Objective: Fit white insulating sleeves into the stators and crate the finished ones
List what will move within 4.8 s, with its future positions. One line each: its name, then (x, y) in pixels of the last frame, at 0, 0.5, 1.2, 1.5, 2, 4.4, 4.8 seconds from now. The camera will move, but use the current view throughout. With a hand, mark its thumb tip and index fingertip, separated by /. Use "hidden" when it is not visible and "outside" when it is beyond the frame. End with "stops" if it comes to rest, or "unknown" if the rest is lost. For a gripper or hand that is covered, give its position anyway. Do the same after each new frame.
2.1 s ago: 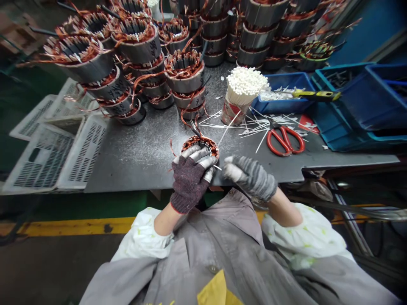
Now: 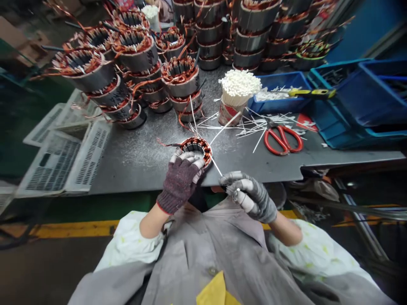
copper-wound stator: (195, 156) (197, 154) (195, 153) (193, 153) (192, 152) (204, 156) (203, 157)
red-handled scissors: (280, 136) (280, 136) (280, 136) (280, 136) (280, 136) (269, 163) (237, 167)
white plastic tie: (216, 166) (203, 162) (212, 175) (206, 164) (207, 166) (242, 153) (242, 156)
left hand: (199, 171)/(204, 162) (199, 169)/(202, 159) (197, 167)/(197, 155) (203, 163)/(203, 158) (201, 168)/(205, 159) (200, 168)/(200, 167) (201, 168)/(200, 168)
right hand: (235, 195)/(229, 198) (212, 181)/(205, 182) (203, 170)/(205, 171) (214, 175)/(209, 173) (205, 167)/(207, 167) (258, 169)/(261, 160) (228, 177)/(232, 158)

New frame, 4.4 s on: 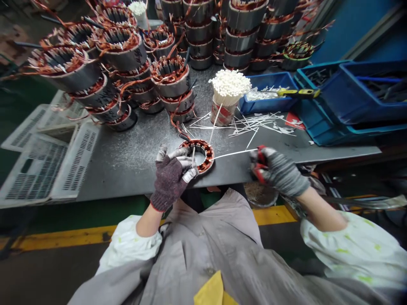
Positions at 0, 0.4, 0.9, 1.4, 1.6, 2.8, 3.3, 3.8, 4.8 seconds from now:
copper-wound stator: (196, 158) (195, 159) (194, 159) (194, 159) (193, 159) hidden (110, 144) stops
copper-wound stator: (171, 78) (171, 78) (171, 78) (171, 78) (171, 78) (168, 77) (190, 153) (192, 155) (188, 154)
red-handled scissors: (260, 163) (230, 167) (231, 161) (229, 175) (249, 152) (252, 138) stops
white plastic tie: (215, 124) (211, 124) (197, 118) hidden hidden hidden hidden hidden hidden
white plastic tie: (235, 153) (234, 156) (213, 151) (192, 146) hidden hidden hidden hidden hidden
left hand: (193, 169)/(193, 168) (194, 170)/(193, 170) (193, 172)/(194, 171) (175, 164)/(180, 156) (204, 175)/(201, 158) (182, 90)/(174, 84) (201, 169)/(195, 157) (182, 159)/(190, 155) (191, 171)/(196, 162)
right hand: (250, 169)/(253, 159) (222, 178)/(225, 159) (223, 166)/(233, 158) (223, 183)/(233, 174) (243, 153)/(254, 150) (233, 164)/(228, 159) (227, 165)/(223, 159) (216, 142)/(220, 140) (241, 95)/(241, 99)

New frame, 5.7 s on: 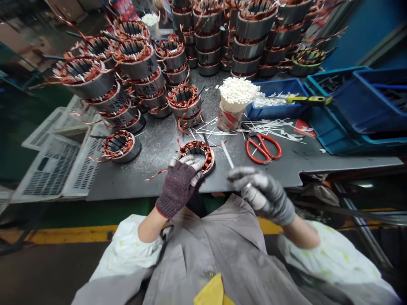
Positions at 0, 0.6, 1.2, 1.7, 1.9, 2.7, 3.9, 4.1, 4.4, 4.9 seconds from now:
copper-wound stator: (196, 159) (197, 158) (196, 157) (195, 159) (195, 159) (205, 164) (198, 165) (198, 161) stops
white plastic tie: (224, 140) (208, 167) (209, 171) (209, 170) (214, 172) (210, 159) (226, 138) (226, 136) stops
white plastic tie: hidden hidden hidden hidden hidden hidden (256, 95) (254, 109) (218, 164) (207, 160)
left hand: (199, 174)/(204, 164) (200, 166)/(197, 154) (203, 172)/(206, 164) (205, 172)/(206, 165) (206, 172)/(208, 165) (208, 183)/(211, 178) (201, 181)/(209, 176) (200, 178)/(206, 171) (201, 177)/(206, 169) (201, 171)/(199, 160)

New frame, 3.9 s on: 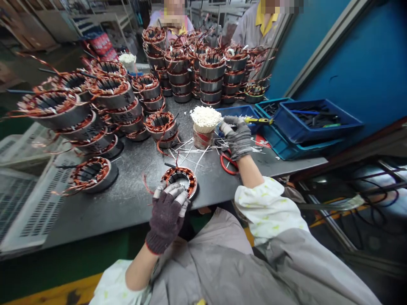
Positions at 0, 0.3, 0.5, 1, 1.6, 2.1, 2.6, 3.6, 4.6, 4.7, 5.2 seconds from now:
white plastic tie: (202, 157) (201, 156) (200, 154) (199, 154) (201, 155) (201, 154) (201, 153) (194, 158) (173, 145) stops
white plastic tie: (219, 121) (219, 133) (196, 182) (186, 179) (189, 191) (194, 195) (195, 194) (185, 177) (197, 155) (196, 153) (195, 152)
white plastic tie: hidden hidden hidden hidden hidden hidden hidden hidden (220, 120) (216, 115) (192, 198)
left hand: (183, 200)/(189, 194) (182, 198)/(186, 189) (183, 196)/(187, 187) (182, 191)/(179, 180) (186, 193)/(187, 187) (187, 191)/(187, 186) (186, 191)/(186, 188) (182, 196)/(181, 187) (181, 199)/(182, 194) (182, 198)/(183, 194) (179, 195)/(182, 186)
right hand: (220, 120)/(221, 123) (228, 129)/(228, 131) (214, 204)/(209, 206) (197, 194)/(193, 196) (189, 190)/(190, 190) (200, 180)/(201, 186) unknown

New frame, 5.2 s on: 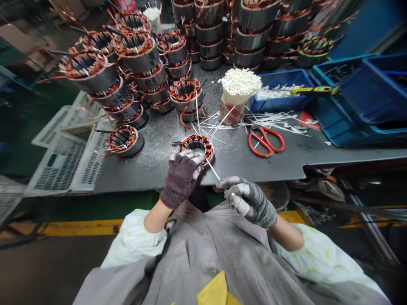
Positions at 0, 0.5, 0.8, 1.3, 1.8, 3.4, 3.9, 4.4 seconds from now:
copper-wound stator: (196, 152) (196, 152) (196, 151) (195, 151) (196, 151) (195, 151) (208, 159) (205, 154)
white plastic tie: (214, 171) (205, 155) (210, 164) (210, 162) (211, 165) (208, 158) (243, 147) (244, 147)
left hand: (199, 167)/(203, 159) (202, 162)/(200, 150) (204, 163)/(208, 156) (206, 166)/(210, 157) (206, 167)/(211, 157) (200, 166)/(201, 161) (212, 173)/(211, 171) (196, 167)/(195, 155)
right hand: (232, 198)/(227, 200) (214, 169)/(212, 170) (211, 163)/(214, 164) (210, 163)/(210, 163) (213, 164)/(213, 164) (215, 159)/(212, 168) (261, 120)/(257, 128) unknown

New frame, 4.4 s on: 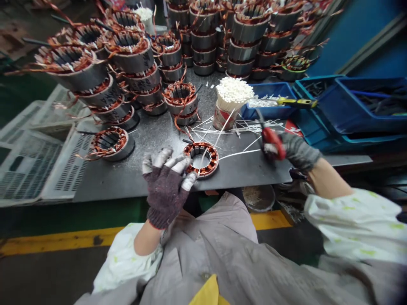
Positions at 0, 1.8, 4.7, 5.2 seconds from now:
copper-wound stator: (201, 159) (197, 160) (89, 134) (89, 134)
copper-wound stator: (181, 98) (181, 98) (198, 163) (196, 164)
red-handled scissors: hidden (232, 177) (268, 141) (268, 141)
white plastic tie: (239, 153) (196, 154) hidden hidden
left hand: (192, 172)/(191, 161) (181, 167)/(184, 160) (167, 149)/(177, 142) (203, 199)/(211, 191)

